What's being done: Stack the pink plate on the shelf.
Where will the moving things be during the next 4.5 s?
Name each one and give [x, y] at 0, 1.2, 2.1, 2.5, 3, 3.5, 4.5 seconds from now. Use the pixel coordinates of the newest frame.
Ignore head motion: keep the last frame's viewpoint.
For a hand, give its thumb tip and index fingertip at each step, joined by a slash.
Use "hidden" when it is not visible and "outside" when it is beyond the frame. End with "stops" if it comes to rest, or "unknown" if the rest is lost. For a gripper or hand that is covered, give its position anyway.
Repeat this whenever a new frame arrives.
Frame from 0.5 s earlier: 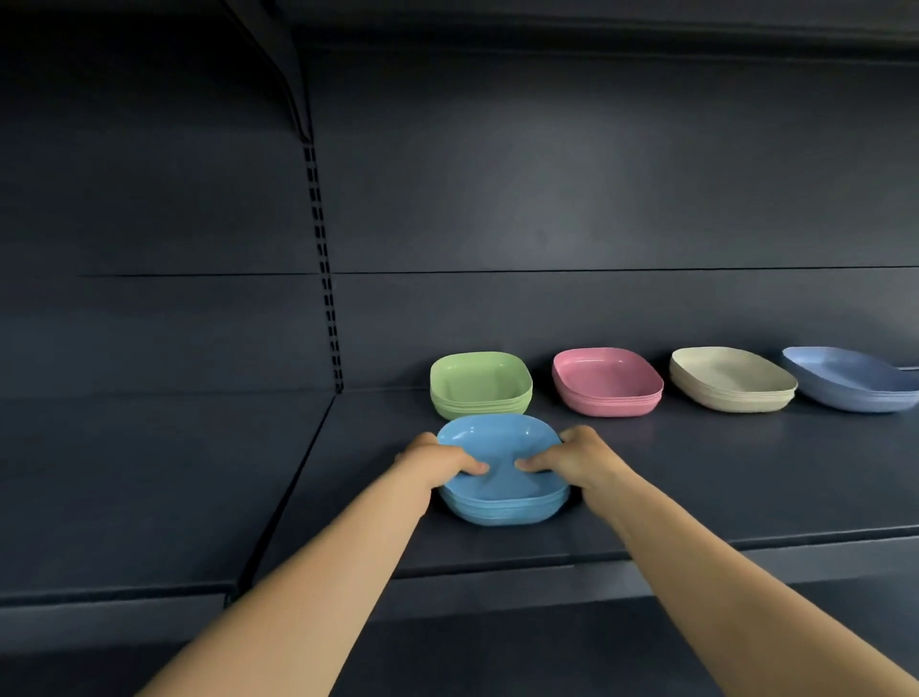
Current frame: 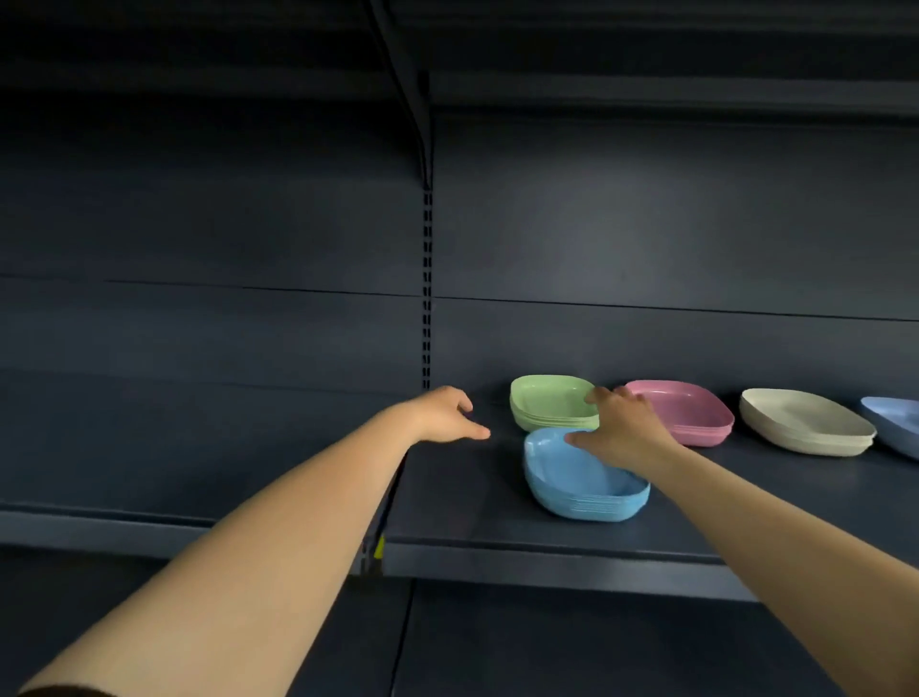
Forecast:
stack of purple plates: hidden outside outside outside outside [152, 568] [768, 489]
left hand: [491, 429]/[469, 405] outside outside outside outside [167, 514]/[213, 474] [746, 478]/[704, 455]
right hand: [563, 434]/[590, 403] outside outside outside outside [160, 562]/[196, 513] [790, 487]/[800, 482]

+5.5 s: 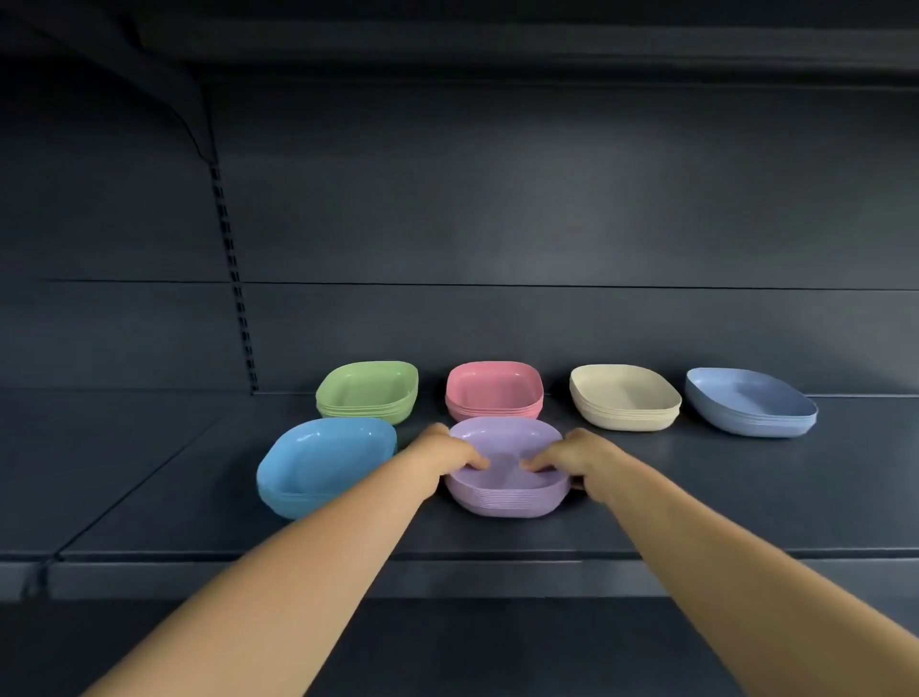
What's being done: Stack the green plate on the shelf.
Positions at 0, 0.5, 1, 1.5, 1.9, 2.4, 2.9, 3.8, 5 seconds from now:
stack of green plates: outside outside outside outside outside outside outside outside [7, 562]
left hand: [488, 462]/[459, 445] [334, 392]/[340, 361] outside outside outside outside outside outside [65, 527]/[94, 481]
right hand: [520, 467]/[541, 460] [410, 417]/[427, 382] outside outside outside outside outside outside [49, 575]/[86, 521]

